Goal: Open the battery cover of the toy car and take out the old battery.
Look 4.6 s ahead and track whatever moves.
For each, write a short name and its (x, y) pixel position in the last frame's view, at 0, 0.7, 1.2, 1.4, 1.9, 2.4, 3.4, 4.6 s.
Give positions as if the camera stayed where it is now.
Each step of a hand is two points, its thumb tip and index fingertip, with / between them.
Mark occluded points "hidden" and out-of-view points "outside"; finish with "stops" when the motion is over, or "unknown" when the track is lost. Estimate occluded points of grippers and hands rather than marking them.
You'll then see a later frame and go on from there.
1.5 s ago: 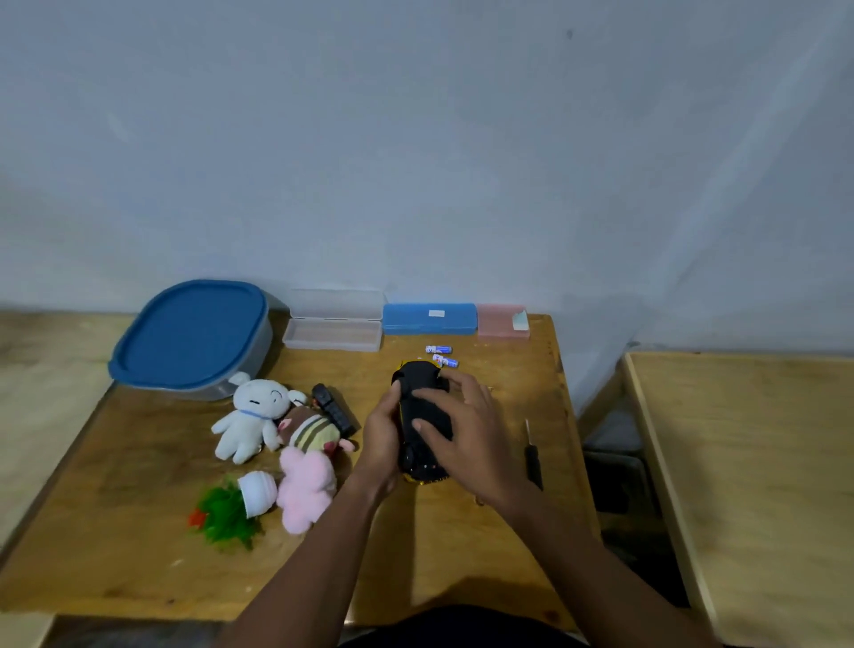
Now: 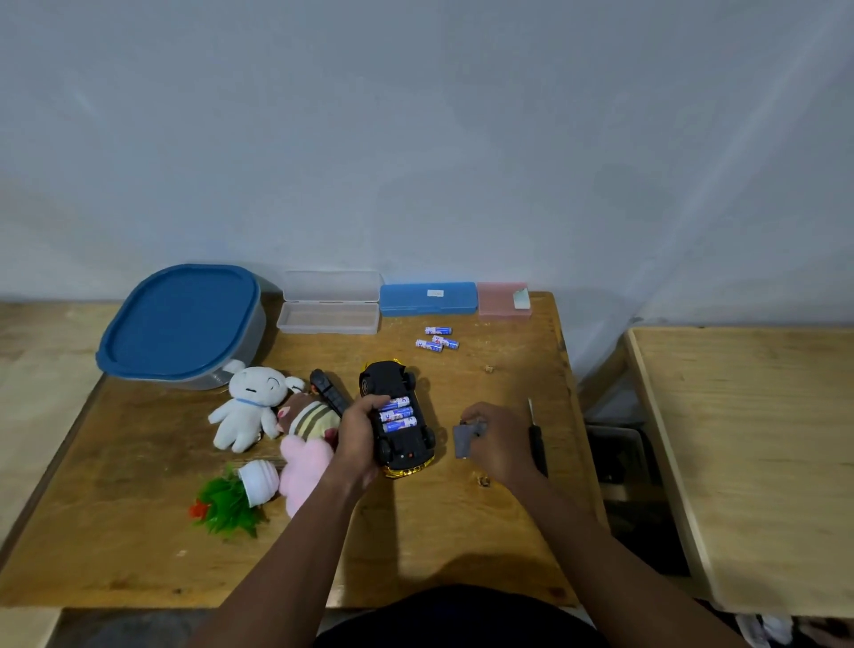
black and gold toy car: (396, 417) (419, 400) (422, 386) (419, 385) (417, 382) (415, 385) (418, 386) (409, 383)
blue and white battery: (395, 404) (395, 404) (413, 378) (410, 375) (409, 348) (436, 384) (419, 385) (443, 389)
left hand: (391, 403)/(408, 400) (410, 383)/(418, 367) (409, 363)/(420, 351) (401, 360)/(416, 356) (396, 358)/(412, 355) (397, 361)/(410, 358) (409, 364)/(422, 356) (396, 358)/(409, 358)
right hand: (477, 442)/(458, 424) (439, 386)/(438, 363) (430, 367)/(437, 359) (429, 374)/(434, 358) (445, 347)/(438, 337) (449, 367)/(429, 356) (409, 388)/(406, 380) (435, 383)/(443, 388)

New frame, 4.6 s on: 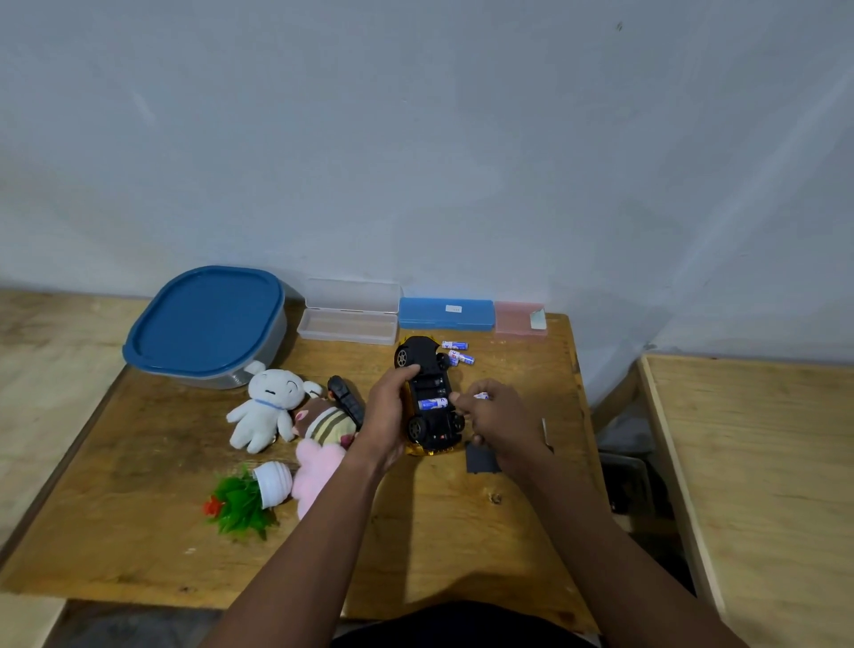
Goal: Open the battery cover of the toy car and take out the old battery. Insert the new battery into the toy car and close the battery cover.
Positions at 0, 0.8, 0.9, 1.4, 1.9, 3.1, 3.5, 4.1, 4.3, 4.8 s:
black and gold toy car: (428, 394) (432, 390) (432, 389) (431, 400) (435, 422) (421, 404) stops
blue and white battery: (482, 395) (483, 389) (481, 392) (485, 377) (506, 382) hidden (544, 298) (521, 325) (521, 328) hidden
blue and white battery: (432, 404) (435, 396) (439, 393) (443, 374) (505, 353) hidden hidden hidden hidden hidden
left hand: (417, 368)/(429, 369) (419, 363)/(437, 361) (418, 364)/(441, 365) (424, 360)/(433, 366) (430, 386)/(427, 381) (508, 329)/(499, 323) (505, 334)/(509, 331) stops
right hand: (455, 395)/(463, 400) (454, 395)/(453, 386) (449, 400)/(448, 388) (458, 375)/(452, 372) (488, 366)/(489, 367) (540, 353)/(538, 345) (540, 295)/(531, 290) (508, 325)/(514, 315) (509, 330)/(512, 318) (531, 321)/(532, 296)

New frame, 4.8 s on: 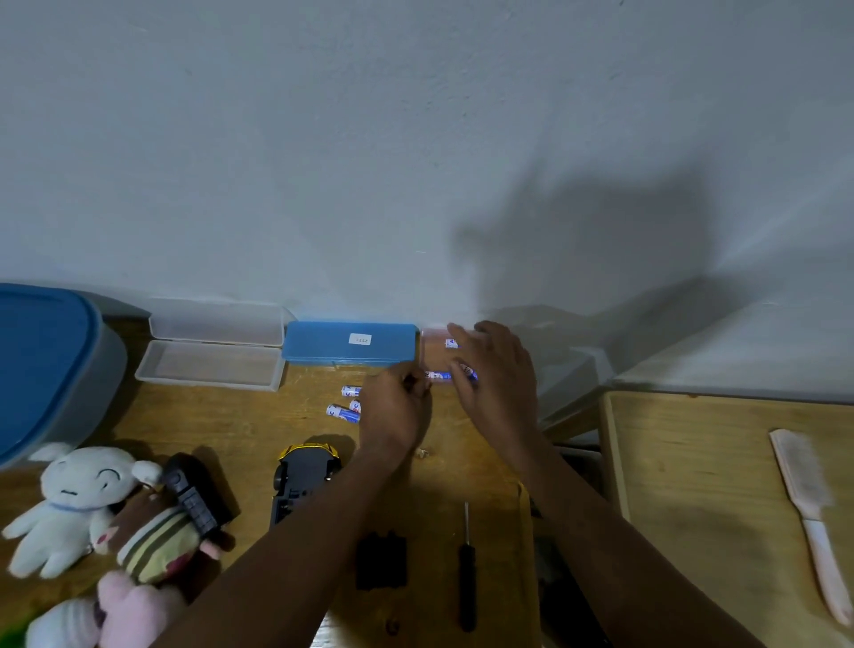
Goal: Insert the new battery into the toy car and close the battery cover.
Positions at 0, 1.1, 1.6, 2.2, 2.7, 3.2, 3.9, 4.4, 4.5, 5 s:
black and gold toy car: (302, 486) (317, 518) (323, 505) (303, 466) (276, 441) (255, 431) (289, 462) (293, 440) (289, 442) (296, 451)
blue and white battery: (343, 413) (343, 413) (339, 415) (329, 435) (287, 452) (257, 463) (295, 480) (305, 455) stops
blue and white battery: (356, 406) (356, 406) (356, 406) (356, 406) (356, 406) (356, 406) (356, 406) (356, 407) (359, 404) (369, 419)
left hand: (420, 380)/(424, 380) (323, 440)/(315, 411) (286, 514)/(296, 503) (258, 477)/(265, 479) (217, 450)/(275, 433) (195, 445)/(248, 420) (247, 458)/(281, 446) (251, 431)/(288, 423) (257, 438)/(288, 427) (292, 480)/(289, 440)
right hand: (456, 362)/(460, 327) (393, 412)/(399, 385) (335, 417)/(340, 433) (329, 438)/(332, 439) (277, 476)/(280, 468) (235, 496)/(239, 488) (277, 518)/(298, 486) (355, 398)/(348, 402) (364, 405)/(360, 405) (359, 423)/(364, 428)

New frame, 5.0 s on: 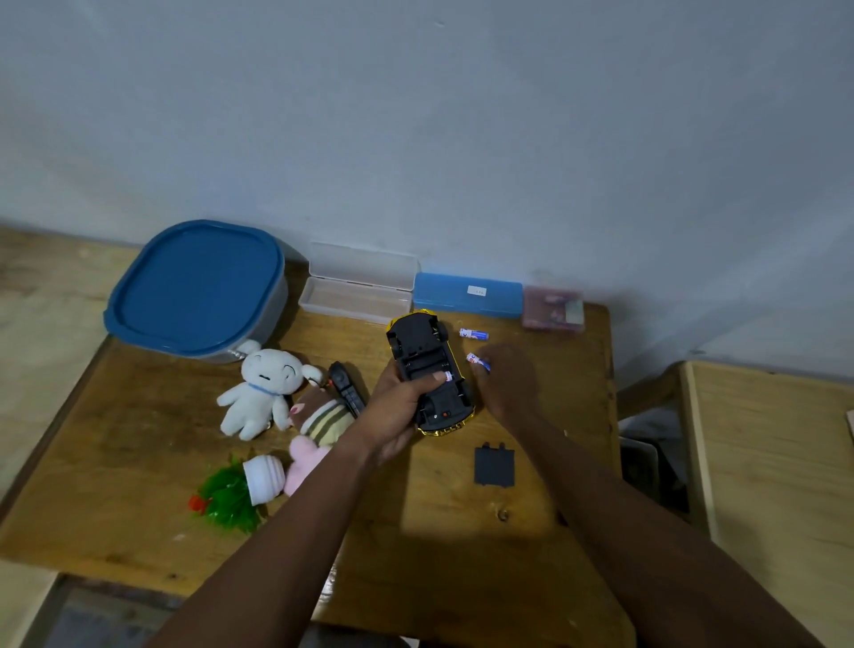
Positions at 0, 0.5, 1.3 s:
blue and white battery: (478, 361) (468, 361) (440, 362)
left hand: (444, 382)/(435, 356) (434, 379)/(428, 357) (416, 357)/(451, 353)
right hand: (478, 357)/(479, 364) (468, 349)/(475, 345) (443, 377)/(439, 357)

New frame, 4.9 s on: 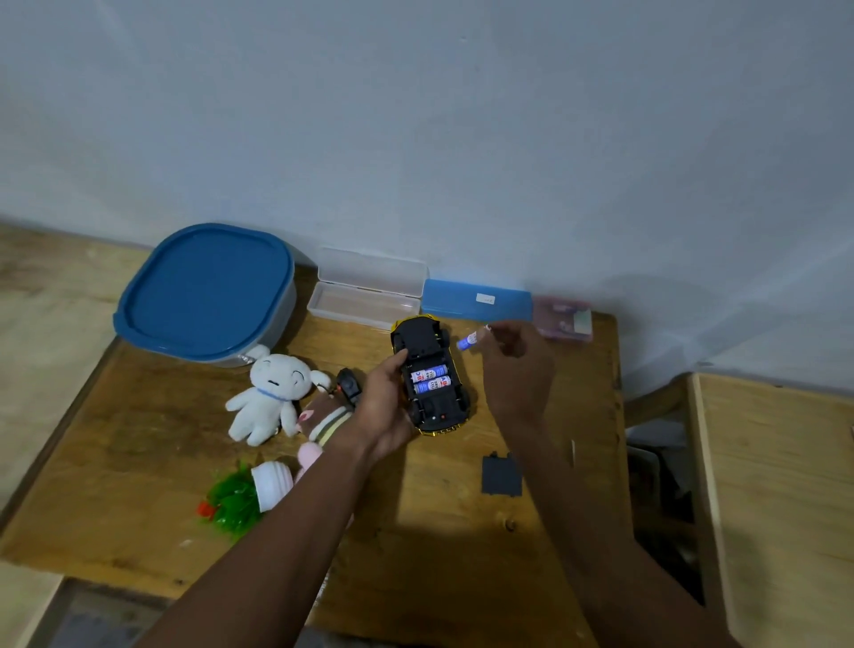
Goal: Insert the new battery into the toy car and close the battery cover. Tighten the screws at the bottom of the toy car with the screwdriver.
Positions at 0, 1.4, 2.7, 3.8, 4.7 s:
black and gold toy car: (428, 374) (471, 424) (477, 462) (492, 456) (512, 473)
black battery cover: (502, 476) (502, 476) (503, 467) (506, 480) (543, 501)
blue and white battery: (472, 338) (488, 421) (465, 443) hidden hidden
left hand: (407, 355)/(438, 353) (474, 406)/(480, 392) (468, 419)/(499, 433) (492, 432)/(495, 420) (513, 452)/(511, 443)
right hand: (486, 333)/(490, 329) (491, 426)/(504, 414) (522, 446)/(508, 438) (505, 453)/(525, 421) (564, 471)/(566, 466)

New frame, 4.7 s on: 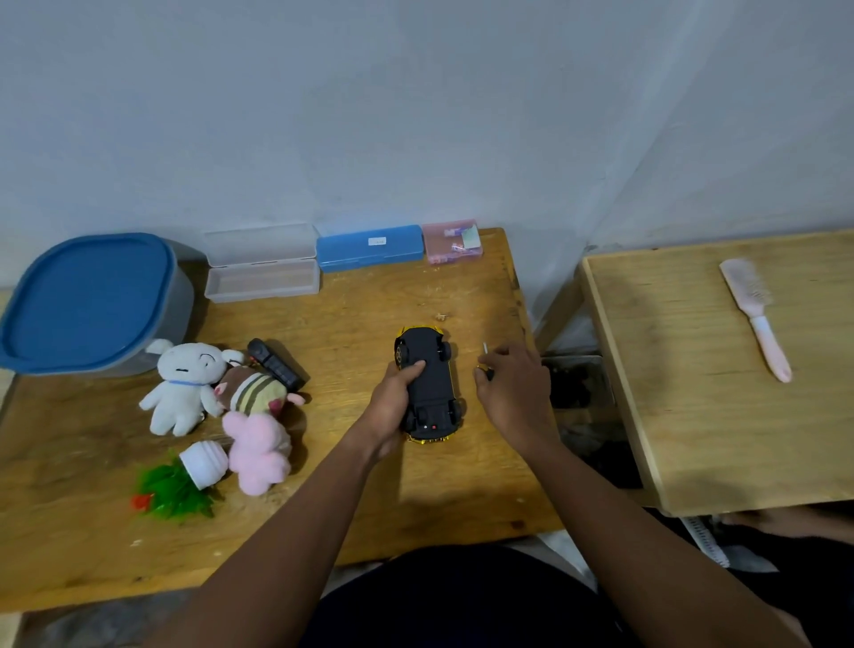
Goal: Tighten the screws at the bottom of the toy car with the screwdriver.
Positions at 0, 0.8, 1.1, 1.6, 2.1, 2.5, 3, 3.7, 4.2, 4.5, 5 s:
black and gold toy car: (428, 383) (428, 380) (432, 381) (430, 380) (426, 381) (426, 379) (426, 379) (410, 370) (391, 364) stops
black-handled screwdriver: (488, 370) (490, 364) hidden hidden hidden hidden hidden (465, 372) (423, 351) stops
tiny silver screw: hidden (472, 354) (440, 354) (435, 353) (429, 356) (431, 350) (428, 350) (397, 344) (397, 344) (381, 341) (381, 342)
left hand: (422, 364)/(424, 360) (423, 359)/(427, 356) (427, 359)/(434, 358) (425, 357)/(434, 355) (420, 358)/(430, 354) (420, 356)/(428, 353) (420, 358)/(426, 348) (406, 351)/(412, 345) (387, 345)/(389, 337) stops
right hand: (478, 370)/(481, 366) (472, 352)/(472, 356) (443, 353)/(443, 354) (438, 354)/(438, 352) (432, 360)/(432, 351) (439, 352)/(434, 346) (436, 351)/(434, 347) (466, 375)/(467, 345) (424, 353)/(407, 356) stops

